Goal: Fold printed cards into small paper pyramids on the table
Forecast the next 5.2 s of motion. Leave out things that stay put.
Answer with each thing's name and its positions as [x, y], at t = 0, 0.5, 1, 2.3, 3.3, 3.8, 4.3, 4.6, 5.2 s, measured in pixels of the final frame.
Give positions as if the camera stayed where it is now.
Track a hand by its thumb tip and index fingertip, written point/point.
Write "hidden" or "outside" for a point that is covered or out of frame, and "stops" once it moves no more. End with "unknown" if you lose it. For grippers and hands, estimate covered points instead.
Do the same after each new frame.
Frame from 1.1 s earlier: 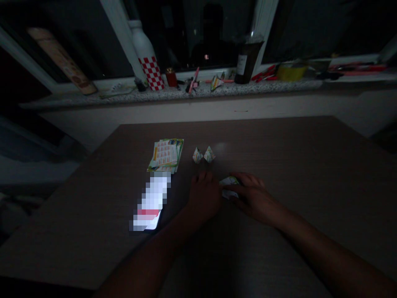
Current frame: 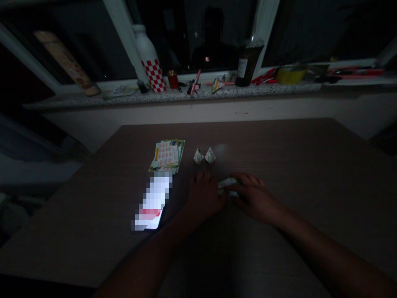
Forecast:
left hand: [227, 193]/[216, 188] [227, 193]/[216, 187] [230, 196]/[217, 188] [215, 191]/[210, 190] [224, 197]/[224, 189] [222, 196]/[224, 189] [223, 196]/[223, 190] [223, 196]/[223, 190] [227, 188]/[226, 189]
right hand: [234, 197]/[223, 188] [234, 196]/[223, 189] [238, 197]/[224, 188] [235, 198]/[224, 189] [237, 203]/[226, 189] [239, 204]/[228, 191] [240, 204]/[228, 197] [242, 198]/[229, 196] [243, 192]/[237, 190]

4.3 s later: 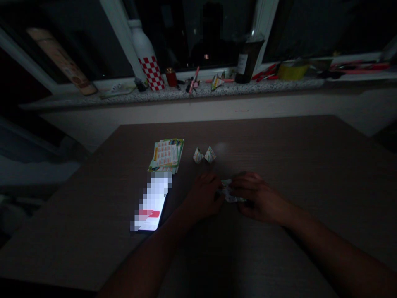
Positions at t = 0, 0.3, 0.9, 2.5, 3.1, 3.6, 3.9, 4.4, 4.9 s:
green and white printed card: [231, 191] [229, 187] [232, 187] [238, 196] [238, 190] [242, 195] [242, 202] [244, 201] [238, 195]
left hand: [223, 196]/[223, 190] [223, 197]/[224, 190] [228, 189]/[227, 189] [235, 198]/[232, 200] [214, 185]/[215, 187] [237, 200]/[239, 196] [235, 197]/[236, 201] [236, 196]/[237, 200] [230, 195]/[231, 198]
right hand: [241, 205]/[228, 198] [243, 199]/[229, 197] [243, 192]/[237, 190] unknown

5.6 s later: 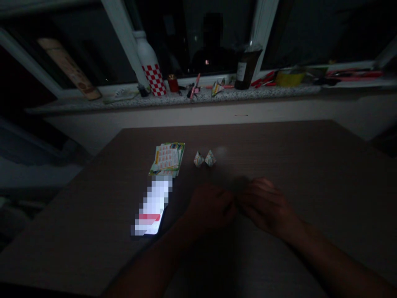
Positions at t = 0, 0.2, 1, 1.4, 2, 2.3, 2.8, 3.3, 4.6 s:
green and white printed card: hidden hidden hidden hidden [236, 194] [237, 192] [238, 198] [238, 202] [238, 187]
left hand: [233, 203]/[228, 204] [232, 199]/[227, 202] [234, 205]/[235, 202] [233, 206]/[234, 205] [218, 195]/[218, 195] [223, 196]/[222, 187] [234, 195]/[234, 195] [234, 198]/[229, 191] [231, 202]/[235, 192]
right hand: [241, 204]/[236, 202] [242, 204]/[238, 202] [243, 206]/[239, 206] [243, 206]/[237, 207] [255, 199]/[250, 198] [257, 194]/[255, 193] [246, 191]/[246, 191] [242, 193]/[242, 195] [248, 196]/[246, 194]

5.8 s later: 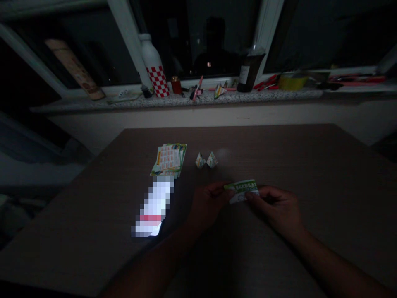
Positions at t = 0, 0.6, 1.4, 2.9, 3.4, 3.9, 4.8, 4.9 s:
right hand: [247, 195]/[249, 197] [247, 195]/[249, 198] [247, 196]/[249, 197] [234, 200]/[238, 207] [242, 196]/[240, 204] [248, 196]/[248, 207] [256, 193]/[252, 205] [257, 193]/[253, 207]

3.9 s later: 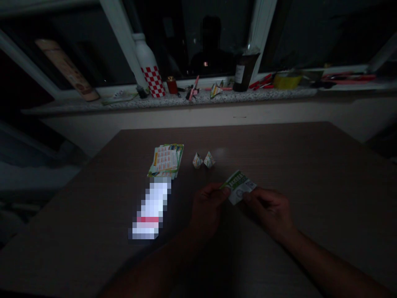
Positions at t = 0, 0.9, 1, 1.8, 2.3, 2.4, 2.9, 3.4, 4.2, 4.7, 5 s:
green and white printed card: [239, 187] [239, 188] [240, 189] [231, 194] [237, 197] hidden hidden hidden [239, 200] [241, 195] [236, 201]
left hand: [230, 189]/[228, 186] [231, 189]/[230, 188] [231, 190]/[230, 188] [224, 191]/[223, 182] [233, 203]/[234, 196] [236, 204]/[236, 200] [235, 203]/[234, 203] [236, 204]/[234, 204] [220, 196]/[221, 194] [213, 190]/[214, 190] [236, 208]/[236, 196]
right hand: [244, 195]/[244, 206] [252, 192]/[248, 204] [252, 192]/[250, 206] [249, 200]/[244, 198] [245, 200]/[242, 199] [243, 202]/[241, 202] [243, 205]/[240, 204] [242, 210]/[242, 212] [252, 202]/[251, 204] [256, 197]/[258, 200] [249, 202]/[250, 205]

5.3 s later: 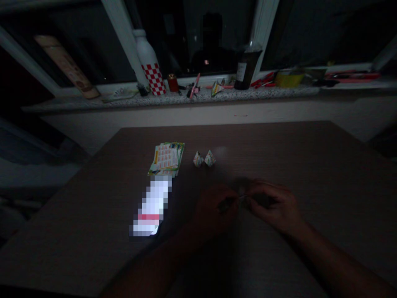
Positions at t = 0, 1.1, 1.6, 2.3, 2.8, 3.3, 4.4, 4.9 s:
green and white printed card: [242, 199] [237, 197] [236, 196] [238, 197] [237, 202] [237, 218] [234, 192] [233, 195]
left hand: [238, 201]/[238, 202] [229, 192]/[230, 195] [230, 190]/[230, 191] [225, 200]/[238, 191] [230, 196]/[230, 191] [230, 207]/[240, 197] [227, 210]/[233, 209] [226, 210]/[232, 207]
right hand: [248, 198]/[248, 200] [247, 193]/[244, 190] [239, 194]/[240, 197] [241, 196]/[242, 194] [244, 193]/[246, 195] [236, 202]/[233, 201] [240, 196]/[241, 193] [240, 200]/[234, 193]

